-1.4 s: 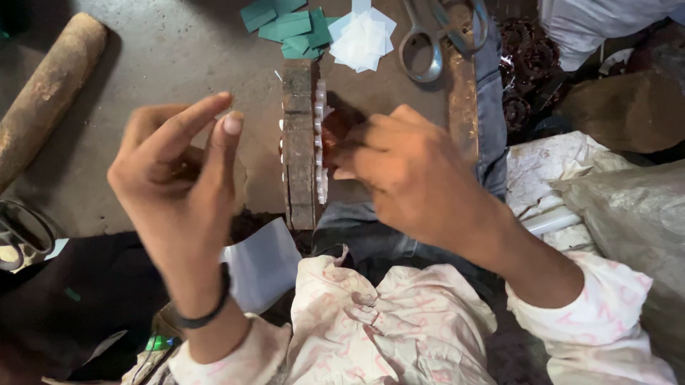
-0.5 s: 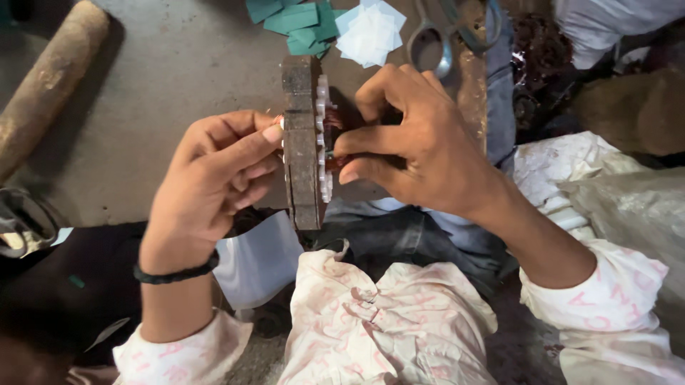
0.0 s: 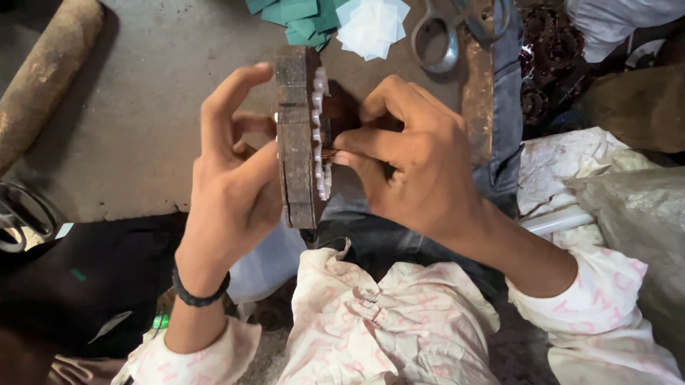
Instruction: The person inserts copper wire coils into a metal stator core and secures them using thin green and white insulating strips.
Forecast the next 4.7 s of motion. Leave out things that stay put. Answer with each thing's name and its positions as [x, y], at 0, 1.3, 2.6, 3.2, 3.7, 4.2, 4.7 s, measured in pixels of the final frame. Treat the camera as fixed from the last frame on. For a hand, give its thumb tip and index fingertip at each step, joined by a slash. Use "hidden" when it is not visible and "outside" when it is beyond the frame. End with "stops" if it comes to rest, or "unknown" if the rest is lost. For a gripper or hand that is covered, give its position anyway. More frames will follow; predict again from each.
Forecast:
copper wire coil: [336, 126] [325, 122] [328, 124] [330, 126] [325, 133] [330, 131] [321, 142]
left hand: [271, 165]/[300, 145] [270, 160]/[276, 125] [273, 146]/[289, 120] [280, 152]/[276, 136] [283, 168]/[284, 145] [279, 160]/[276, 141] [303, 201]/[274, 170]
right hand: [336, 159]/[343, 139] [326, 162]/[334, 151] [334, 166]/[334, 147] [327, 165]/[330, 153] [324, 170]/[327, 157] [331, 172]/[330, 160] [402, 124]/[399, 98]

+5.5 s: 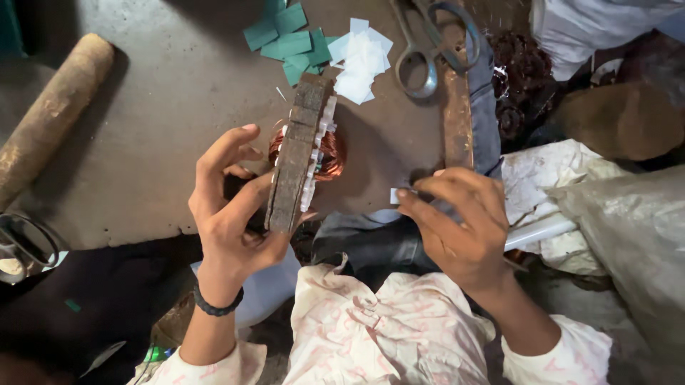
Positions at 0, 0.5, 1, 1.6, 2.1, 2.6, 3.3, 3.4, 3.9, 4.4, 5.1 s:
copper wire coil: [325, 153] [325, 155] [327, 156] [329, 158] [329, 158] [329, 158] [301, 140] [301, 140] [293, 139] [294, 139] [302, 132]
white insulating strip: [396, 196] [401, 204] [413, 215] [410, 217] [406, 244] [387, 240] [327, 173] [324, 172] [326, 171] [324, 176] hidden
left hand: [304, 201]/[285, 170] [305, 202]/[284, 174] [303, 202]/[287, 174] [390, 260]/[387, 233] [405, 247]/[407, 252] [386, 245]/[387, 237] [310, 205]/[292, 154] [311, 205]/[293, 155] [301, 210]/[292, 159] [290, 219]/[292, 157] [292, 200]/[288, 166]
right hand: [404, 206]/[400, 193] [423, 205]/[408, 193] [430, 201]/[415, 195] [423, 199]/[412, 197] [424, 247]/[408, 233] [403, 234]/[394, 221] [339, 184]/[337, 165] [338, 182]/[335, 166] [334, 176]/[333, 162] [335, 179]/[333, 165] [332, 178]/[331, 169]

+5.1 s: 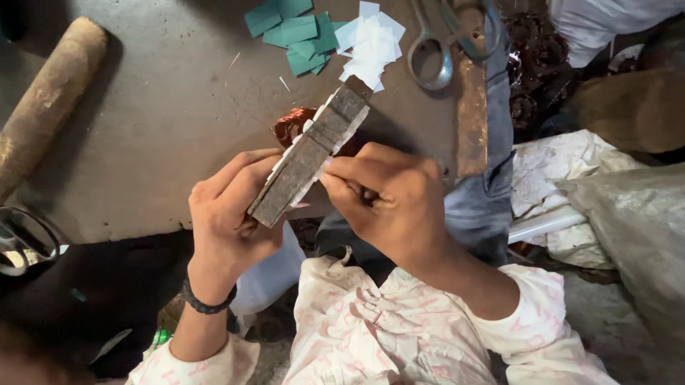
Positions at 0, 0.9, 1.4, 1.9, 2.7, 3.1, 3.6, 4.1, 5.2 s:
metal stator core with white slot liners: [310, 152] [314, 154] [319, 151] [325, 143] [325, 157] [353, 111] [356, 78] [342, 103] [296, 189]
copper wire coil: [300, 128] [334, 159] [337, 167] [339, 164] [345, 171] [338, 172] [341, 152] [329, 160] [321, 162]
white insulating strip: hidden hidden hidden hidden hidden hidden hidden [364, 130] [366, 235]
left hand: [291, 196]/[286, 162] [253, 231]/[240, 105] [287, 223]/[309, 92] [285, 207]/[308, 99] [281, 222]/[327, 141] [316, 146]/[304, 129] [332, 93]/[283, 123] [301, 135]/[300, 115] [360, 259]/[266, 101]
right hand: [331, 175]/[330, 166] [346, 197]/[360, 135] [343, 211]/[356, 144] [342, 209]/[361, 130] [334, 225]/[335, 180] [359, 178]/[350, 167] [382, 125]/[361, 107] [390, 134]/[387, 111] [389, 241]/[386, 230]

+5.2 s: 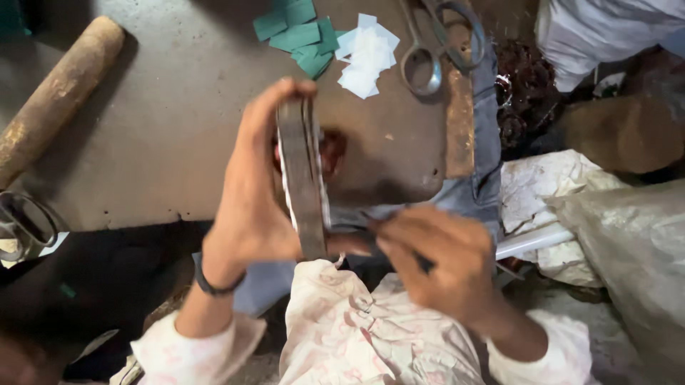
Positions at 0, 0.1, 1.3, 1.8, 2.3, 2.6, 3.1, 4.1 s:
metal stator core with white slot liners: [303, 174] [301, 153] [301, 144] [307, 152] [312, 151] [312, 146] [304, 146] [306, 152]
copper wire coil: [326, 153] [328, 142] [331, 145] [336, 149] [342, 144] stops
white insulating strip: [364, 233] [370, 219] hidden hidden hidden hidden hidden hidden
left hand: [357, 253]/[279, 96] [357, 244]/[286, 69] [286, 159]/[296, 132] [297, 166]/[298, 144] [305, 148]/[304, 145] [300, 130]/[304, 126] [309, 147]/[321, 134] [301, 165]/[301, 145]
right hand: [386, 240]/[384, 228] [376, 228]/[374, 204] [336, 145]/[330, 122] [318, 206]/[347, 143] [357, 194]/[360, 154] [356, 191]/[339, 156] [373, 202]/[339, 171] [346, 167]/[349, 152]

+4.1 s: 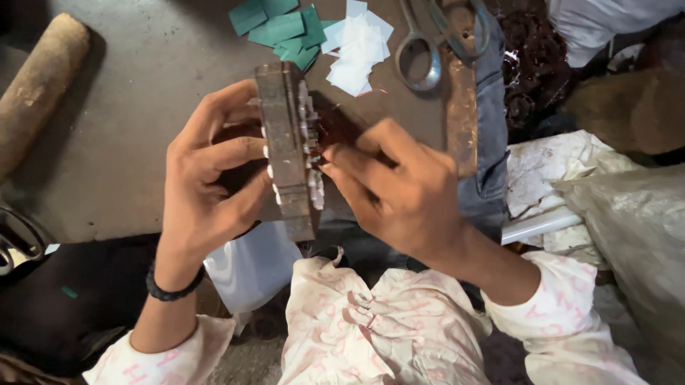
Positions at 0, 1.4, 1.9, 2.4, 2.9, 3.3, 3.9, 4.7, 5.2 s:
metal stator core with white slot liners: [289, 151] [320, 167] [289, 156] [312, 158] [283, 139] [315, 159] [314, 149] [317, 170] [293, 161]
copper wire coil: [327, 137] [305, 139] [325, 145] [329, 147] [321, 149] [335, 156] [334, 138] [312, 146] [329, 151]
left hand: [284, 164]/[283, 142] [287, 182]/[293, 159] [285, 186]/[292, 147] [273, 177]/[285, 154] [296, 177]/[283, 146] [289, 194]/[301, 171] [294, 168]/[295, 149] [283, 180]/[291, 160] [275, 180]/[280, 165]
right hand: [333, 165]/[335, 149] [338, 179]/[343, 171] [327, 179]/[328, 160] [333, 186]/[335, 176] [315, 198]/[329, 170] [348, 196]/[359, 150] [337, 172]/[337, 158] [336, 187]/[334, 175] [321, 194]/[322, 170]

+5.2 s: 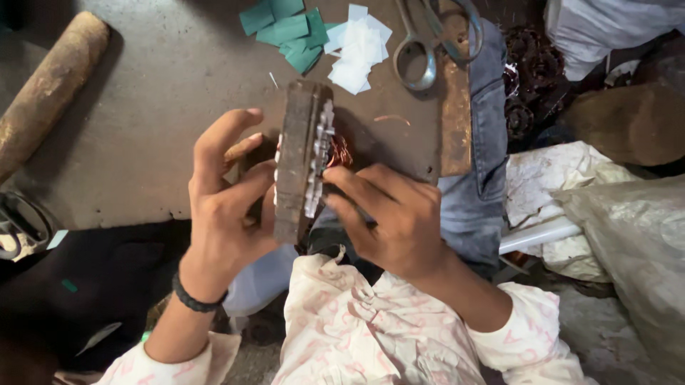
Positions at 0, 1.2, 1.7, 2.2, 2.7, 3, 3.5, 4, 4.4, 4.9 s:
metal stator core with white slot liners: [302, 160] [309, 132] [318, 143] [325, 145] [325, 148] [320, 148] [314, 144] [317, 144] [308, 105] [304, 106]
copper wire coil: [336, 152] [334, 140] [340, 145] [309, 128] [308, 127] [304, 128] [306, 128] [337, 145] [315, 131] [301, 124]
white insulating strip: hidden hidden hidden [335, 172] [330, 175] [327, 176] [321, 169] hidden hidden hidden
left hand: [283, 179]/[289, 164] [314, 194]/[299, 150] [305, 190]/[298, 153] [295, 200]/[298, 150] [292, 202]/[297, 154] [296, 195]/[298, 153] [311, 195]/[290, 160] [314, 206]/[283, 153] [225, 91]/[264, 76] [221, 79]/[273, 85]
right hand: [327, 193]/[329, 169] [452, 309]/[442, 276] [435, 279]/[428, 257] [341, 174]/[340, 162] [338, 175]/[343, 164] [334, 177]/[335, 165] [336, 172]/[336, 163] [338, 200]/[330, 177] [349, 167]/[332, 153] [301, 198]/[312, 159]

